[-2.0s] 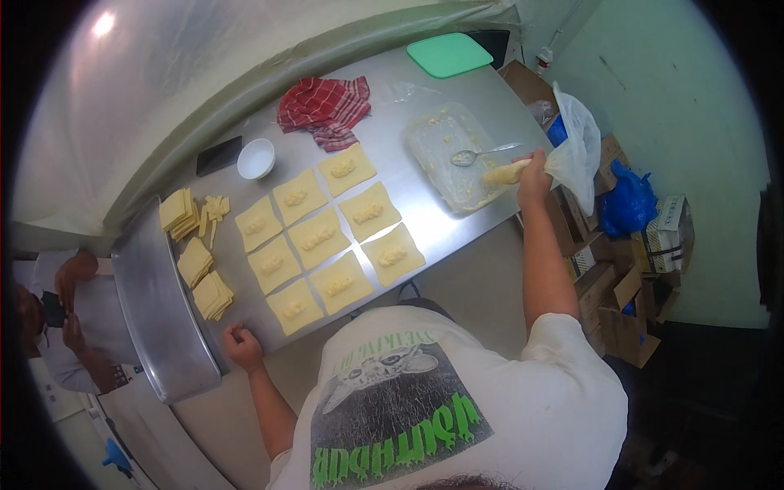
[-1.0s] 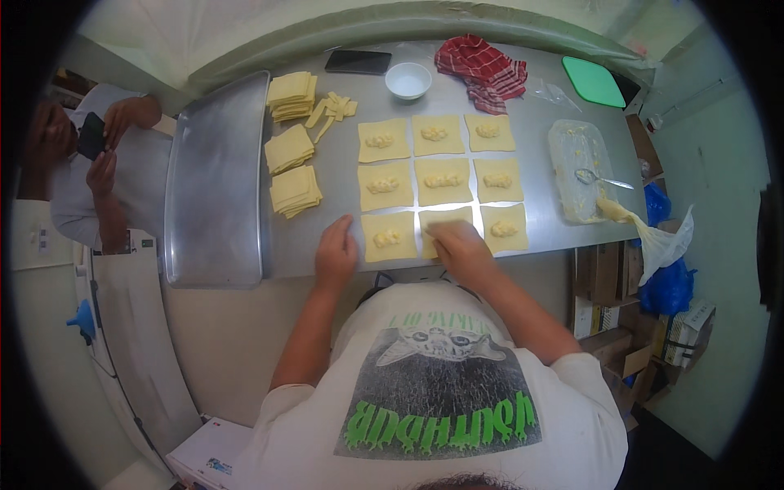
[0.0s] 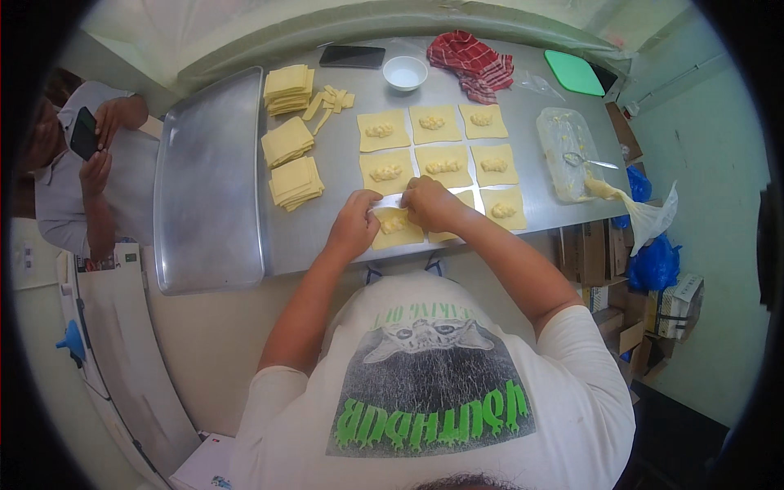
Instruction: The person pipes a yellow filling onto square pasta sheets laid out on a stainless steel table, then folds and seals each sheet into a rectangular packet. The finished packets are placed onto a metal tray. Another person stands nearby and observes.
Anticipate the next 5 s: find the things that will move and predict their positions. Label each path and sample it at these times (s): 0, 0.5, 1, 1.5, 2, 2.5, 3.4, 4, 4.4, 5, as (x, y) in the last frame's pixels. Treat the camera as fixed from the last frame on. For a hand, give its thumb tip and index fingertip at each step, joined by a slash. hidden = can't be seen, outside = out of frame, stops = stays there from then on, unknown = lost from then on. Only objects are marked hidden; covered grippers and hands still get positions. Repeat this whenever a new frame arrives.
filled yellow dough square: (394, 225) (397, 233) (395, 235) (397, 236) (397, 236) (397, 237) (394, 238) (395, 236) (395, 236) (380, 238)
left hand: (375, 213)/(377, 198) (381, 234)/(386, 227) (381, 256)/(388, 244) (389, 269)/(392, 247) (390, 274)/(395, 247) (390, 279)/(391, 250) (408, 277)/(374, 230) (407, 279)/(372, 232) (407, 278)/(373, 231) (374, 245)/(369, 207)
right hand: (410, 211)/(405, 206) (415, 229)/(408, 225) (416, 253)/(411, 245) (415, 271)/(408, 243) (416, 275)/(406, 246) (418, 276)/(409, 246) (403, 274)/(409, 228) (412, 266)/(418, 222) (412, 264)/(415, 221) (397, 244)/(386, 226)

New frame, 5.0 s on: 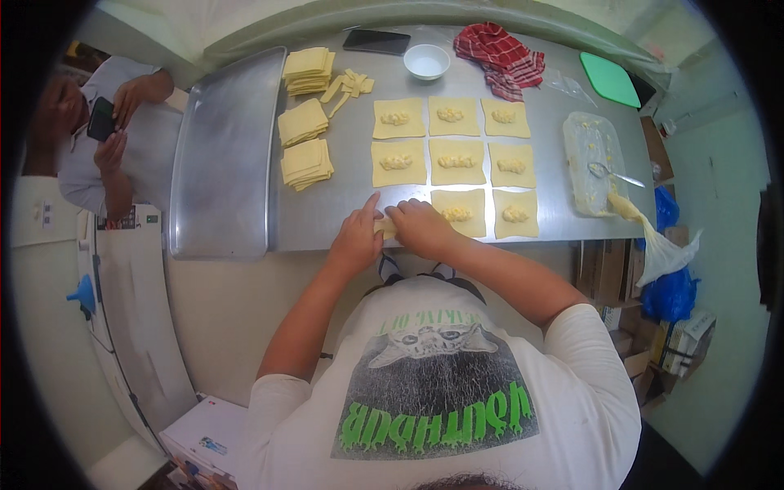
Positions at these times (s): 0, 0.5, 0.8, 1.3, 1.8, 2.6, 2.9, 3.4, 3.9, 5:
filled yellow dough square: (385, 228) (376, 238) (245, 221) (205, 231) (190, 236) stops
left hand: (378, 234)/(376, 196) (341, 242)/(325, 207) (260, 287)/(251, 272) (254, 315)/(251, 310) (249, 296)/(248, 287) (430, 211)/(438, 193) (434, 202)/(437, 186) (435, 215)/(446, 207) (436, 250)/(447, 237) (439, 270)/(447, 238)
right hand: (402, 236)/(393, 216) (376, 246)/(372, 232) (243, 225)/(240, 214) (201, 235)/(196, 224) (203, 242)/(192, 230) (476, 206)/(470, 195) (474, 199)/(470, 194) (476, 219)/(467, 212) (474, 250)/(470, 239) (470, 267)/(468, 239)

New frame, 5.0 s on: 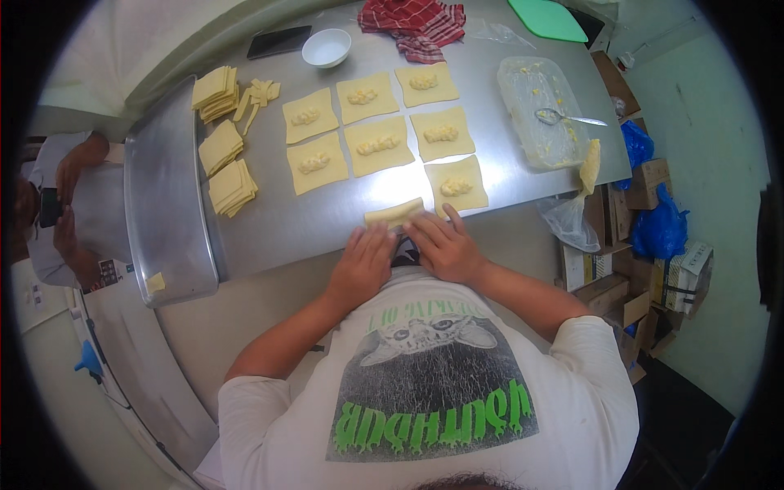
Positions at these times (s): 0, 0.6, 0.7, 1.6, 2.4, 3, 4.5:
plastic piping bag with yellow filling: (584, 191) (584, 191) (584, 191) (584, 191) (584, 191) (584, 187) (578, 170)
left hand: (388, 263)/(387, 229) (400, 260)/(367, 212) (399, 258)/(365, 211) (384, 257)/(392, 238) (391, 258)/(370, 213) (355, 228)/(342, 201) (363, 232)/(365, 198)
right hand: (421, 253)/(410, 225) (411, 248)/(417, 199) (413, 246)/(420, 197) (411, 254)/(401, 229) (408, 240)/(418, 198) (594, 162)/(612, 156) (424, 224)/(415, 189)

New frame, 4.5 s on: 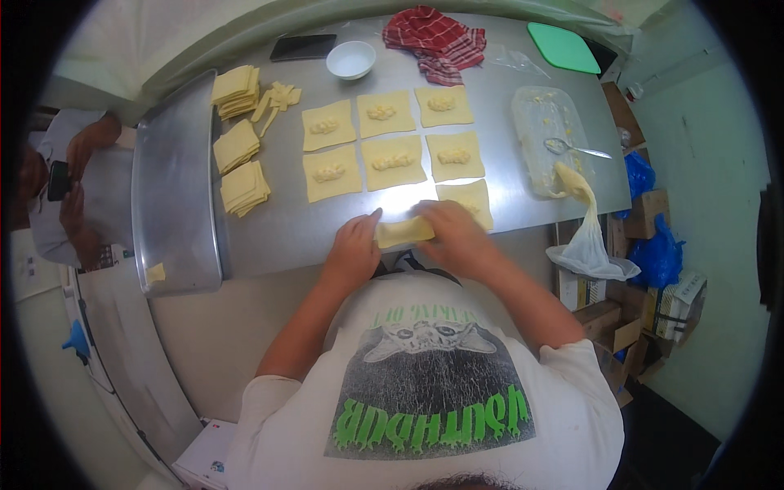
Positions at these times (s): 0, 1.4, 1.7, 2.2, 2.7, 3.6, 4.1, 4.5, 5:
filled yellow dough square: (404, 232) (182, 261) (185, 264) (180, 265) stops
left hand: (370, 244)/(376, 211) (205, 317)/(195, 298) (204, 326)/(195, 310) (202, 318)/(196, 301) (199, 303)/(195, 286) (435, 216)/(440, 194) (440, 198)/(432, 190) (444, 198)/(441, 185) (451, 229)/(457, 221)
right hand: (431, 241)/(425, 206) (181, 265)/(179, 251) (183, 268)/(181, 257) (187, 265)/(181, 251) (210, 270)/(194, 259) (473, 195)/(478, 178) (476, 192)/(478, 177) (475, 200)/(466, 192) (483, 231)/(478, 221)

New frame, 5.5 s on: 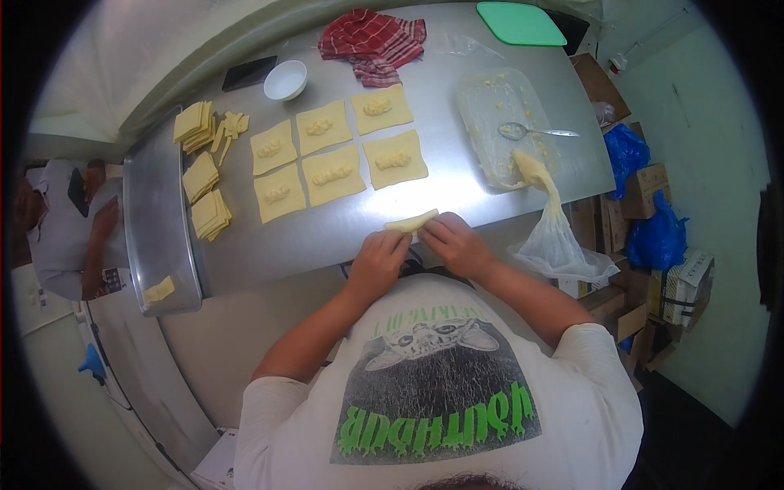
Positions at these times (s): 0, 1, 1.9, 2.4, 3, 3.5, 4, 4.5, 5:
left hand: (400, 257)/(408, 238) (413, 270)/(409, 241) (417, 271)/(391, 226) (424, 271)/(390, 222) (421, 270)/(386, 223) (349, 221)/(349, 219) (366, 189)/(364, 190) (374, 179)/(372, 176) (352, 241)/(350, 232)
right hand: (434, 249)/(425, 233) (433, 267)/(423, 236) (430, 261)/(435, 216) unknown

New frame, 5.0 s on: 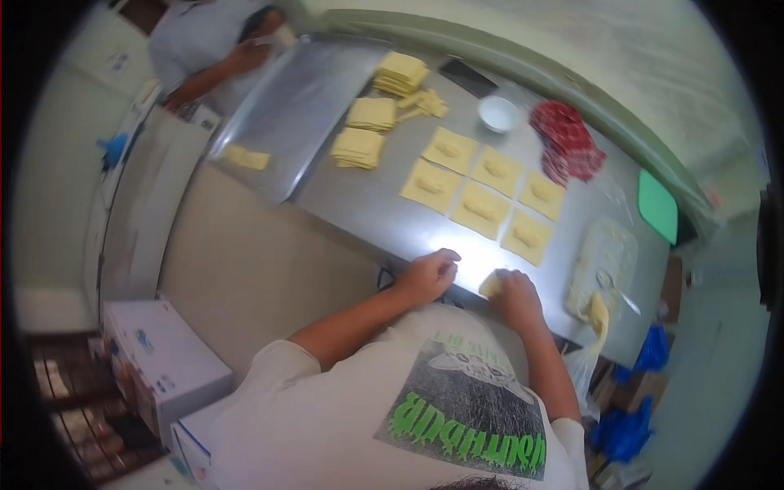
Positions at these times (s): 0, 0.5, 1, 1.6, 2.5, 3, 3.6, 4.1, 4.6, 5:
filled yellow dough square: (494, 285) (493, 291) (318, 174) (282, 183) stops
left hand: (454, 267)/(456, 259) (419, 246)/(421, 238) (252, 176)/(259, 173) (236, 174)/(243, 172) (250, 170)/(262, 156) (251, 174)/(259, 168) (247, 160)/(254, 149) (399, 168)/(411, 155) (413, 173)/(416, 158) (420, 171)/(423, 160)
right hand: (494, 298)/(500, 274) (493, 300)/(500, 286) (322, 184)/(328, 171) (287, 194)/(287, 178) (266, 183)/(271, 171) (262, 185)/(268, 177) (294, 166)/(293, 156) (461, 194)/(463, 188) (455, 187)/(455, 185) (453, 185)/(453, 175)

